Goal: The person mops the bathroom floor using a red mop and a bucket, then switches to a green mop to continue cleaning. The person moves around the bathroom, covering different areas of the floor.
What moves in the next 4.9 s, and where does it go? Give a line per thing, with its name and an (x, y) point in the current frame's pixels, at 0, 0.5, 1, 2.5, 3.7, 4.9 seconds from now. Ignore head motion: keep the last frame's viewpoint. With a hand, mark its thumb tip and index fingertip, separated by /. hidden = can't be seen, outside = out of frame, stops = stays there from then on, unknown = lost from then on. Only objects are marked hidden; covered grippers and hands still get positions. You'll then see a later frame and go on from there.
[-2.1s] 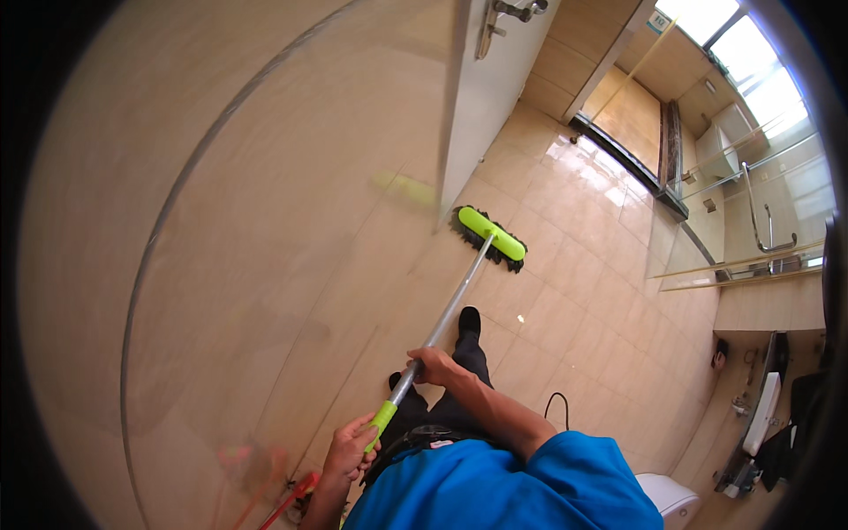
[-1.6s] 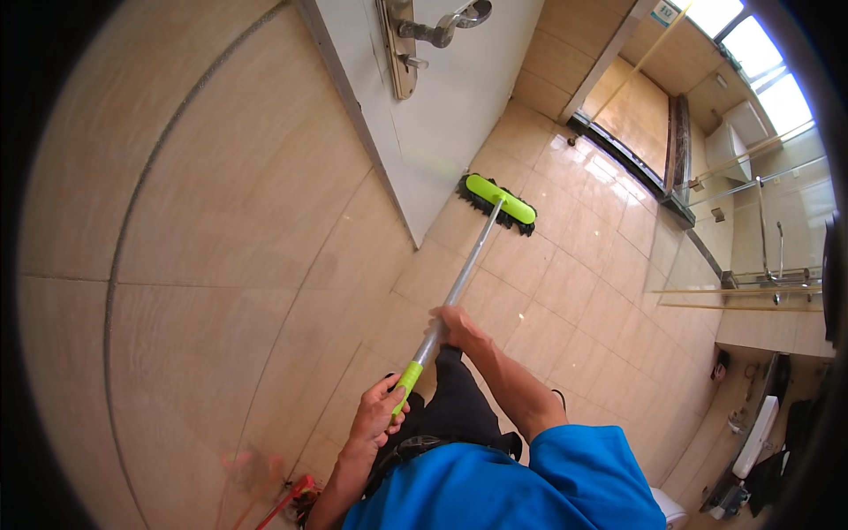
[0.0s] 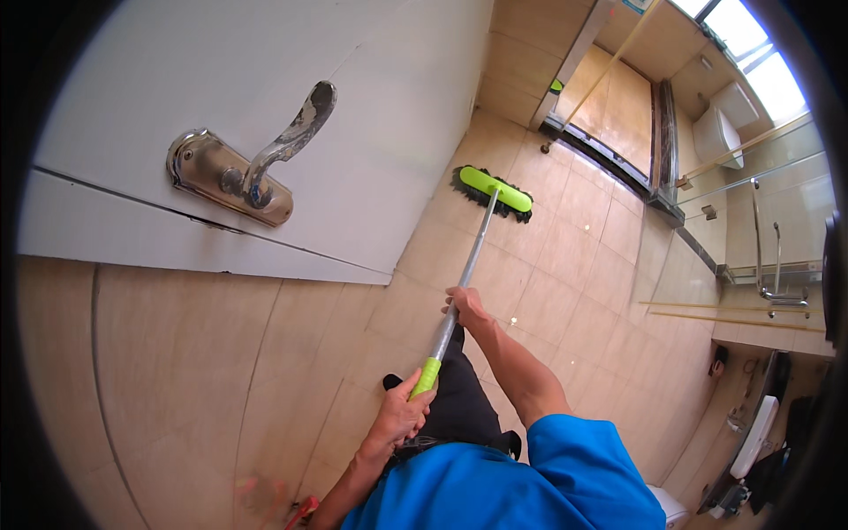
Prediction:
green flat mop with silver pole: (468, 272) (418, 343) (443, 347) (448, 271) (472, 192) (489, 169)
left hand: (433, 398)/(426, 374) (344, 472)/(340, 448) (357, 471)/(354, 446) (375, 406)/(374, 389) (413, 300)/(405, 285) (449, 291)/(433, 264)
right hand: (449, 290)/(450, 294) (389, 360)/(391, 364) (409, 365)/(411, 368) (418, 306)/(419, 312) (435, 235)/(439, 245) (466, 207)/(467, 211)

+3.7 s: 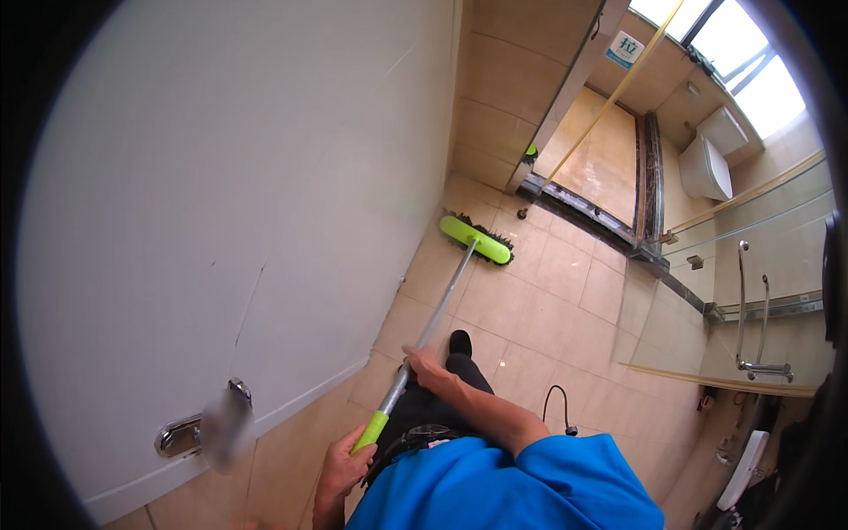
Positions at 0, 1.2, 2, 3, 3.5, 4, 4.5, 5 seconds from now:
green flat mop with silver pole: (435, 315) (454, 281) (458, 242) (453, 269) (464, 258) (475, 306) (438, 300) (489, 323)
left hand: (376, 448)/(371, 427) (409, 432)/(394, 410) (423, 364)/(407, 341) (393, 417)/(378, 400) (408, 404)/(393, 380) (377, 439)/(363, 420) (361, 450)/(348, 438) (371, 423)/(363, 414)
right hand: (404, 348)/(408, 355) (434, 313)/(435, 318) (441, 274)/(440, 280) (435, 301)/(435, 303) (446, 284)/(446, 288) (456, 331)/(456, 333) (421, 318)/(422, 322) (467, 341)/(468, 341)

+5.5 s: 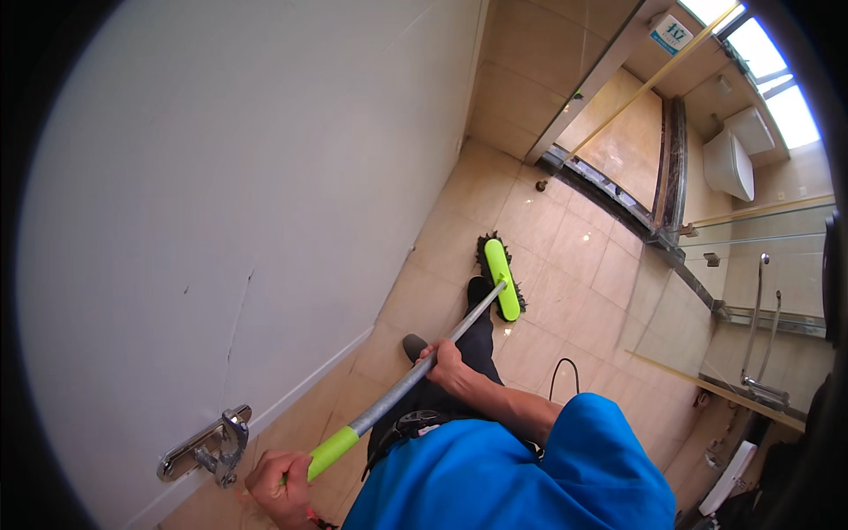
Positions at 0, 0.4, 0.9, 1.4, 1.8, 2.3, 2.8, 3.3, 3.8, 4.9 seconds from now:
green flat mop with silver pole: (457, 333) (520, 305) (553, 279) (510, 273) (562, 239) (573, 193) (554, 196) (552, 191) (555, 205) (599, 215)
left hand: (292, 457)/(296, 463) (401, 399)/(398, 395) (452, 353)/(445, 342) (373, 363)/(368, 361) (468, 285)/(463, 284) (428, 179)/(429, 182) (448, 194)/(445, 209) (390, 194)/(387, 205) (435, 208)/(431, 221) (550, 216)/(543, 199)
right hand: (433, 345)/(433, 347) (494, 315)/(494, 318) (519, 296)/(522, 298) (476, 289)/(477, 290) (527, 255)/(528, 258) (522, 218)/(522, 220) (517, 216)/(516, 218) (506, 214)/(507, 215) (518, 227)/(518, 228) (569, 237)/(567, 238)

